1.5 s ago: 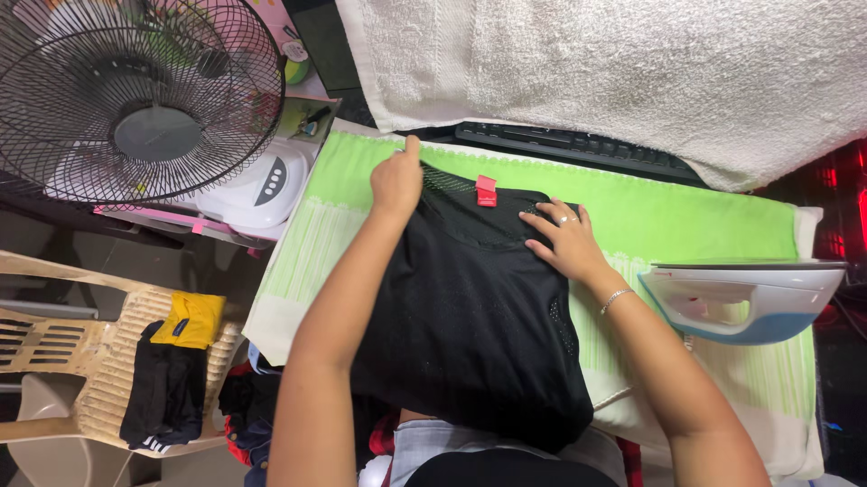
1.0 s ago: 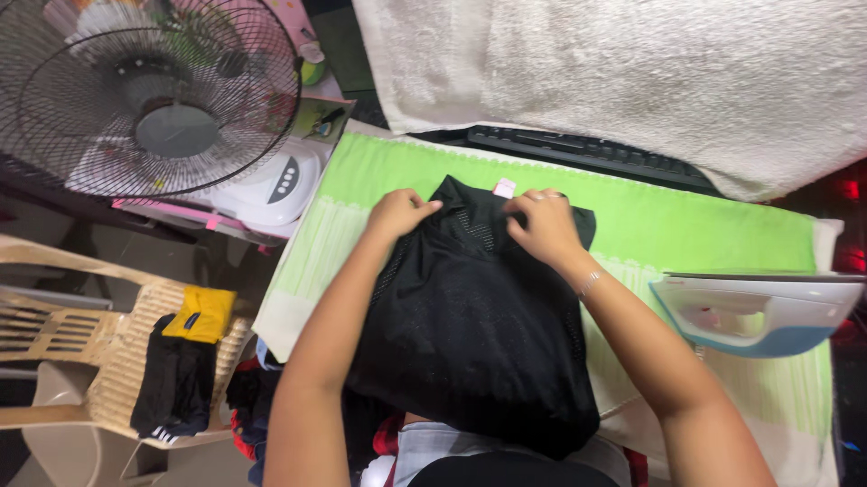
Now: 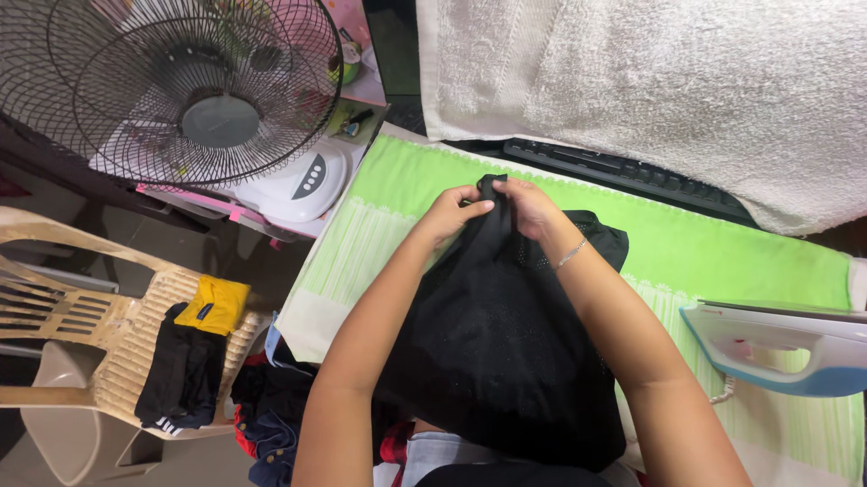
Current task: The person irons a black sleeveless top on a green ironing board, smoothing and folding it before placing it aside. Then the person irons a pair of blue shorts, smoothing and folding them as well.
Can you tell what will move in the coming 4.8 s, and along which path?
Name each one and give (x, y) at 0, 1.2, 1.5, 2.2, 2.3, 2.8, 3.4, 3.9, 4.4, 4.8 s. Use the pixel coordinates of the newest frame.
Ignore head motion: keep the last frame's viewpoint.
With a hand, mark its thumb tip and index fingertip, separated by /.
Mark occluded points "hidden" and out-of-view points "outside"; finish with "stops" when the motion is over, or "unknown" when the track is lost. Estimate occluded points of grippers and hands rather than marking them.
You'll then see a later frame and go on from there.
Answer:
black sleeveless top: (501, 338) (518, 327) (518, 327) (500, 320) stops
white and blue clothes iron: (786, 348) (786, 348) (786, 348) (786, 348) (786, 348) (804, 316) (622, 351) (607, 266) (577, 339) (501, 279)
left hand: (490, 206)/(486, 206) (480, 195)/(447, 163) (416, 297)/(395, 275) (375, 298)/(352, 281) (411, 297)/(390, 274) (587, 235)/(587, 206) (544, 227)/(541, 201) (491, 220)/(488, 192) (442, 224)/(431, 217) (435, 226)/(432, 199)
right hand: (498, 182)/(500, 188) (592, 240)/(640, 202) (546, 342)/(574, 289) (623, 379)/(648, 367) (671, 368)/(715, 362) (769, 326)/(802, 320) (600, 335)/(618, 323) (601, 235)/(621, 240) (580, 344)/(585, 321) (496, 262)/(518, 252)

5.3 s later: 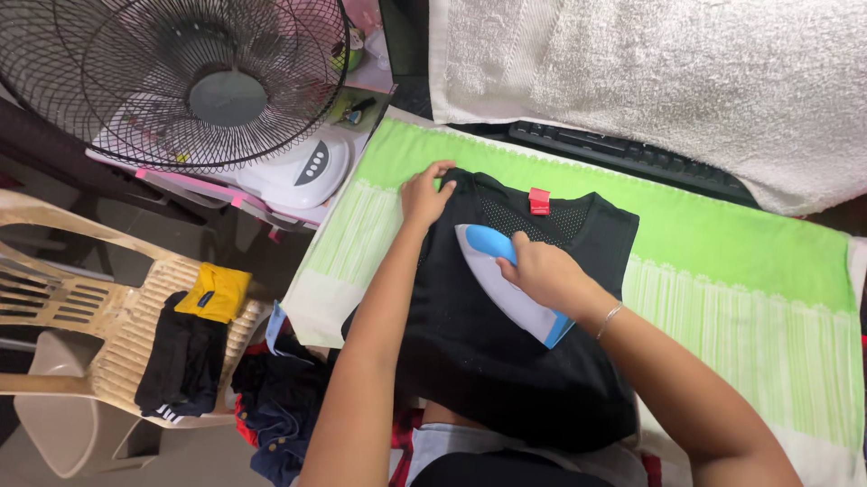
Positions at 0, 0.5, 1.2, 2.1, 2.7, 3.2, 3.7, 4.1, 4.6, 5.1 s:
white and blue clothes iron: (512, 281) (485, 213) (561, 309) (504, 306) (481, 306) (497, 309) (611, 304) (549, 288) (612, 306) (652, 318)
left hand: (454, 183)/(452, 163) (411, 158)/(399, 145) (385, 270)/(374, 273) (377, 302)/(385, 289) (378, 292)/(368, 284) (426, 256)/(427, 238) (462, 214)/(447, 182) (452, 192)/(447, 167) (498, 231)/(492, 199) (594, 199)/(597, 188)
right hand: (502, 261)/(524, 255) (469, 177)/(493, 175) (547, 287)/(570, 276) (496, 299)/(506, 275) (468, 307)/(473, 280) (471, 308)/(478, 277) (597, 305)/(611, 281) (523, 276)/(543, 256) (592, 298)/(612, 278) (620, 297)/(649, 293)

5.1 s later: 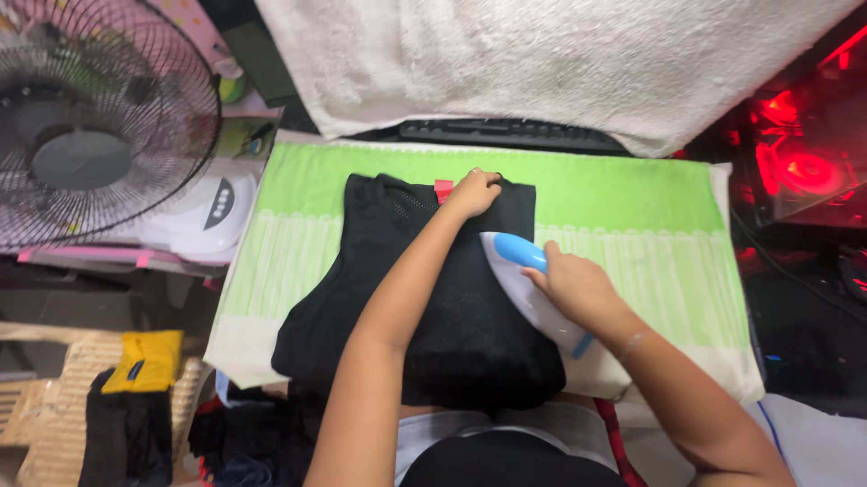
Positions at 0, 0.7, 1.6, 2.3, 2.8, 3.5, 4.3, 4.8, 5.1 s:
white and blue clothes iron: (536, 287) (521, 259) (456, 271) (375, 307) (402, 311) (350, 309) (514, 306) (684, 219) (696, 254)
left hand: (496, 187)/(497, 176) (386, 242)/(383, 219) (355, 225)/(358, 204) (305, 317)/(297, 304) (320, 334)/(306, 329) (291, 272)/(291, 269) (422, 280)/(413, 247) (585, 323)/(587, 276) (574, 311)/(572, 266)
right hand: (525, 273)/(551, 263) (516, 249)/(535, 230) (453, 267)/(465, 243) (370, 314)/(376, 284) (399, 319)/(407, 290) (329, 316)/(338, 288) (507, 298)/(529, 282) (689, 243)/(702, 240) (691, 289)/(708, 285)

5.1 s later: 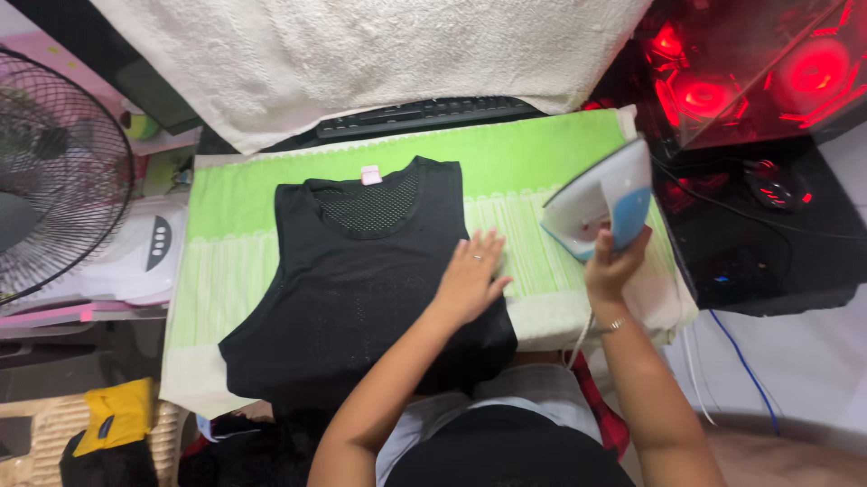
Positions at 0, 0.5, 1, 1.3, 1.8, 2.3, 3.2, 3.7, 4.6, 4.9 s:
black sleeveless top: (374, 291) (374, 291) (388, 295) (379, 293) (405, 247) (419, 249) (395, 267) (374, 269) (387, 272) (387, 276)
white and blue clothes iron: (600, 200) (598, 225) stops
left hand: (509, 280)/(499, 238) (338, 276)/(305, 246) (314, 275)/(300, 266) (279, 239)/(274, 229) (310, 159)/(305, 148) (317, 150)/(300, 133) (296, 344)/(284, 328) (277, 444)/(264, 426) (278, 203)/(238, 190) (397, 196)/(394, 184)
right hand: (604, 234)/(622, 226) (537, 253)/(578, 233) (452, 250)/(453, 237) (476, 185)/(469, 173) (463, 110)/(456, 97) (466, 126)/(466, 96) (305, 226)/(288, 208) (307, 228)/(287, 206) (341, 286)/(326, 252) (483, 256)/(483, 243)

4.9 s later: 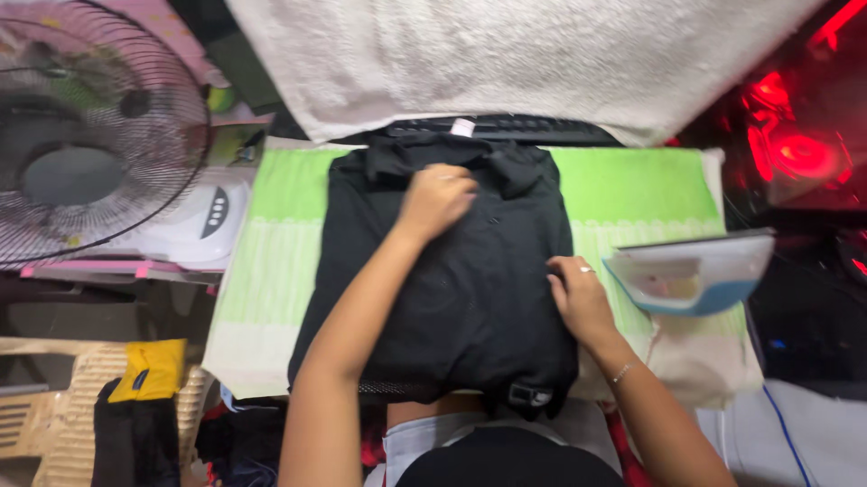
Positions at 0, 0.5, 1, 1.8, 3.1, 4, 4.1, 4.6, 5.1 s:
white and blue clothes iron: (691, 272) (691, 272) (691, 272) (701, 266) (508, 300) (435, 243) (432, 262) (407, 236) (377, 215)
left hand: (469, 200)/(469, 188) (550, 194)/(553, 191) (592, 173)/(588, 161) (538, 259)/(546, 220) (334, 254)/(310, 246) (313, 248)/(315, 244) (326, 230)/(327, 227) (331, 190)/(309, 179) (313, 290)/(294, 274)
right hand: (548, 276)/(550, 262) (561, 321)/(577, 319) (583, 321)/(593, 324) (672, 282)/(701, 279) (507, 316)/(512, 288) (415, 243)/(431, 221) (419, 262)/(432, 241) (379, 232)/(409, 214) (350, 201)/(390, 197)

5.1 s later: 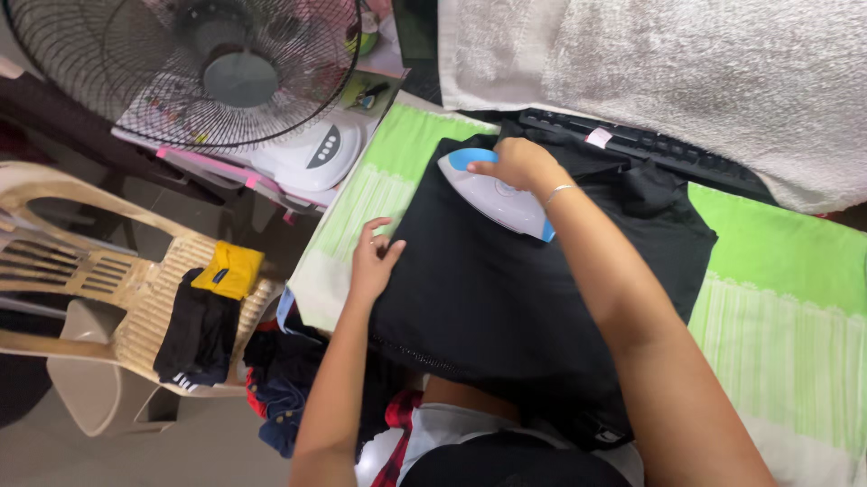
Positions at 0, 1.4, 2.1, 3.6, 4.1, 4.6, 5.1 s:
white and blue clothes iron: (496, 195) (493, 252) (572, 339) (692, 344) outside outside outside
left hand: (403, 245)/(390, 223) (432, 216)/(430, 198) (454, 240)/(451, 213) (561, 251)/(558, 215) (568, 252)/(565, 215) (537, 233)/(534, 193) (474, 172)/(468, 139)
right hand: (471, 172)/(509, 181) (460, 246)/(480, 227) (558, 348)/(577, 331) (686, 340)/(702, 323) outside/(865, 314) (776, 354)/outside (669, 239)/(707, 224)

